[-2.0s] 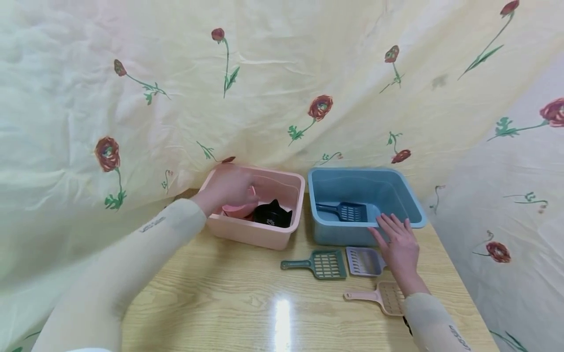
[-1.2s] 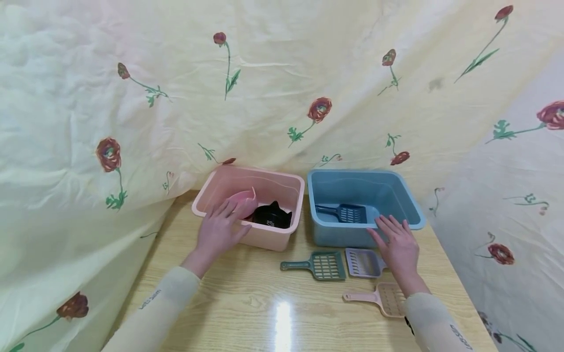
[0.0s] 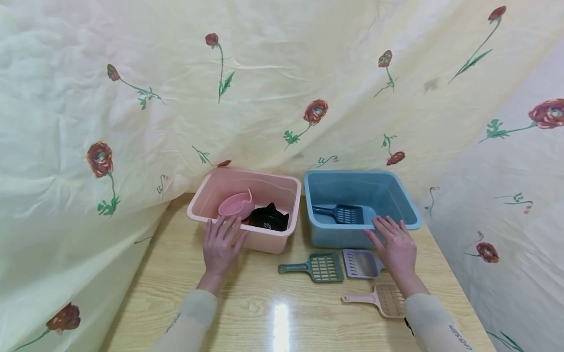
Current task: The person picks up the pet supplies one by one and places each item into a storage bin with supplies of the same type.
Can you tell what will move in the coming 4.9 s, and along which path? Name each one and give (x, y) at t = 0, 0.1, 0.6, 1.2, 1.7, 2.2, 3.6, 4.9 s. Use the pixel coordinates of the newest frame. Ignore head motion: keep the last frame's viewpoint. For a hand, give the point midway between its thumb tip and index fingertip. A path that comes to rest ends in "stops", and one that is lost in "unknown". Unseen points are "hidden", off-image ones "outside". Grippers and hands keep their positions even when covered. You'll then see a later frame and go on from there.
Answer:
right hand: (379, 226) (379, 226) (379, 225) (378, 226) (378, 224) (342, 237) (305, 263) (308, 277)

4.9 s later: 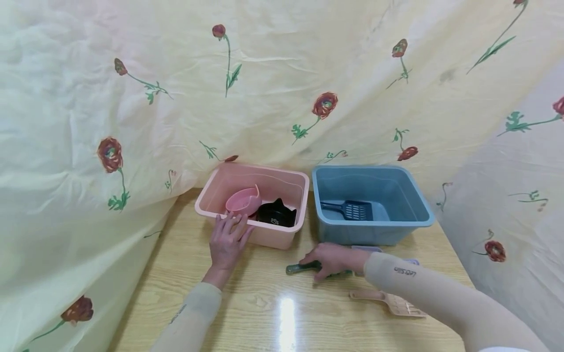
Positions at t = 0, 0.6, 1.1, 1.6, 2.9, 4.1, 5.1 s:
green litter scoop: (317, 268) (316, 271) (315, 271) (314, 276) (308, 281) (308, 211) (344, 186)
right hand: (316, 273) (317, 281) (316, 281) (315, 287) (310, 294) (314, 218) (356, 159)

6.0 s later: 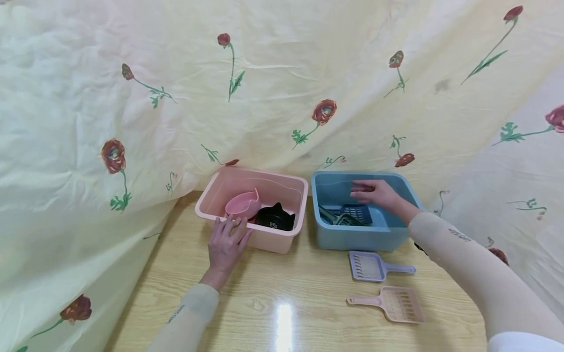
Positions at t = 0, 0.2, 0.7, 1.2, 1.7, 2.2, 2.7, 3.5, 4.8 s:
lavender litter scoop: (375, 266) (375, 266) (375, 266) (375, 266) (375, 266) (375, 266) (380, 266) (363, 277) (349, 287)
right hand: (361, 188) (362, 189) (374, 214) (393, 253) (404, 268) (404, 271) (400, 272) (378, 271) (362, 276)

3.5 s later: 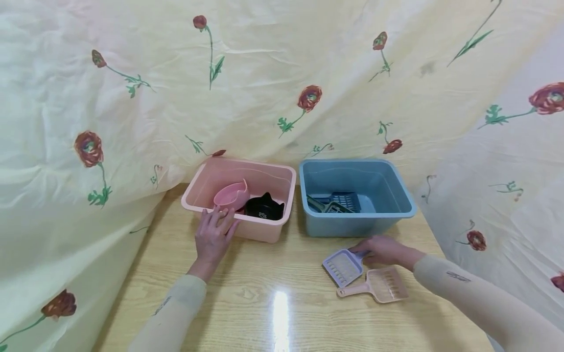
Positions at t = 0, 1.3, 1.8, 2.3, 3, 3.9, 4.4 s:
lavender litter scoop: (348, 264) (336, 274) (323, 274) (310, 250) (313, 207) (338, 159) (325, 197)
right hand: (366, 257) (350, 262) (338, 263) (329, 241) (330, 200) (351, 169) (355, 177)

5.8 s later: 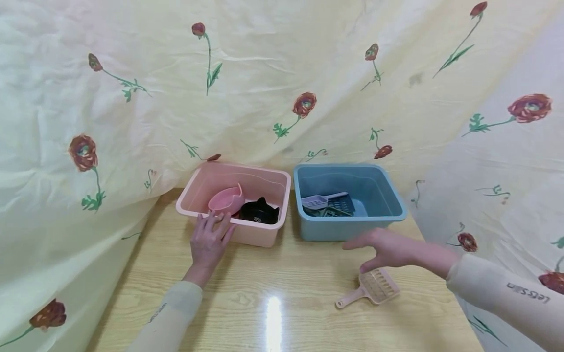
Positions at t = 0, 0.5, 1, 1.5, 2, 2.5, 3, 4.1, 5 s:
pale pink litter scoop: (372, 287) (372, 287) (372, 287) (372, 287) (372, 287) (372, 287) (364, 290) (357, 281) (343, 277)
right hand: (360, 261) (357, 285) (360, 294) (359, 295) (358, 298) (357, 299) (356, 300) (351, 293) (339, 289)

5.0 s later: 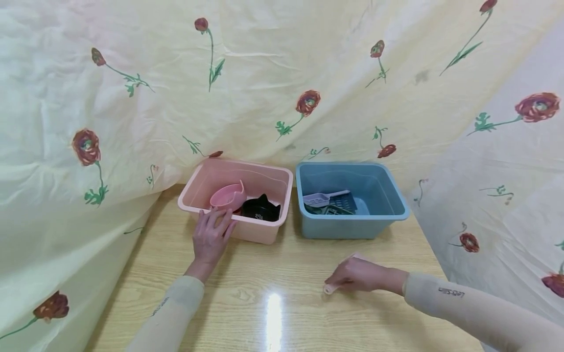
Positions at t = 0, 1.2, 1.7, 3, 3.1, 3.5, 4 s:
pale pink litter scoop: (343, 276) (301, 263) (298, 239) (347, 188) (347, 192) (349, 202) (349, 202)
right hand: (339, 287) (301, 255) (304, 230) (359, 166) (361, 168) (364, 173) (366, 180)

